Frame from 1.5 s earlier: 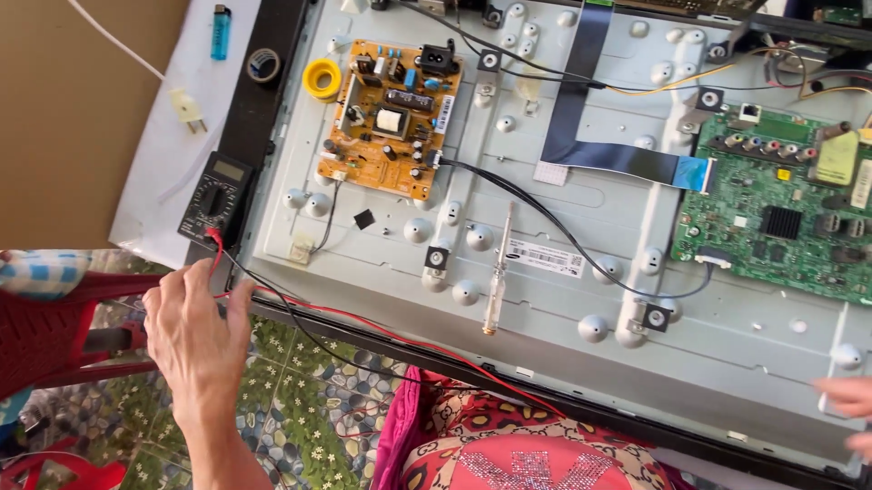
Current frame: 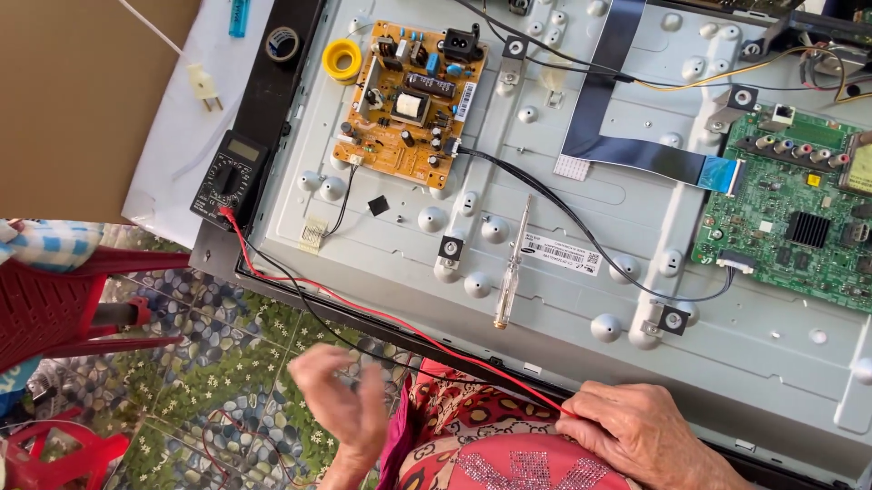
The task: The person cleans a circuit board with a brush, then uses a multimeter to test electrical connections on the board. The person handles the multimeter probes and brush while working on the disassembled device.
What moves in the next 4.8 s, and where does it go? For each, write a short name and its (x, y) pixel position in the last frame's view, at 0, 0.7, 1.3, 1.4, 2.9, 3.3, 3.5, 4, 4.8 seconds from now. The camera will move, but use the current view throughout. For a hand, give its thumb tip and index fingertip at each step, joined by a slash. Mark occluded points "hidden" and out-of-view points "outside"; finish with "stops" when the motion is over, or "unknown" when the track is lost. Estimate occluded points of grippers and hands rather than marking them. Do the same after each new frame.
clear-handled tester screwdriver: (512, 269) (512, 269) (512, 269) (512, 269) (512, 269) (512, 269) (512, 269) (512, 269) (521, 250)
red multimeter probe with lead: (545, 400) (530, 409) (532, 410) (542, 408) (630, 397) (602, 369) (599, 370) (612, 342) (654, 289)
black multimeter probe with lead: hidden (455, 393) (479, 381) (515, 395) (764, 299) (711, 269) (696, 265) (676, 228) (647, 234)
left hand: (370, 361)/(352, 360) (423, 370)/(460, 375) (461, 358)/(482, 374) (455, 354)/(476, 367) (599, 407)/(596, 400) (677, 424)/(666, 402) (560, 424)/(549, 422) (400, 360)/(407, 338) (443, 314)/(438, 303)
right hand: (557, 421)/(575, 423) (547, 429)/(529, 397) (559, 438)/(539, 395) (595, 451)/(569, 413) (653, 358)/(650, 347) (627, 323)/(625, 324) (623, 315)/(615, 315) (623, 284)/(622, 285) (485, 308)/(483, 296)

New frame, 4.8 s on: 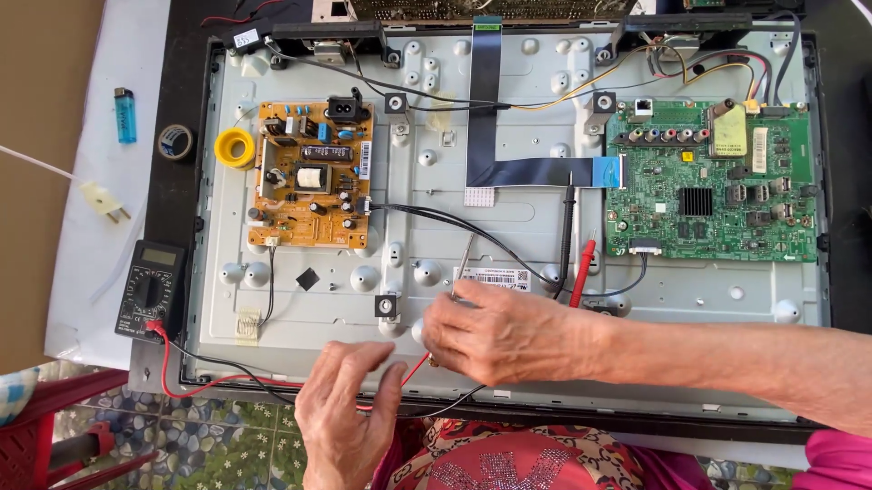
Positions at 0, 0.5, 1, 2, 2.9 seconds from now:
clear-handled tester screwdriver: (459, 272) (466, 331) hidden hidden (856, 254)
left hand: (399, 358)/(390, 349) (393, 316)/(385, 287) (217, 277)/(213, 256) (384, 300)/(343, 253) (572, 327)/(567, 287)
right hand: (438, 340)/(433, 328) (457, 355)/(447, 346) unknown

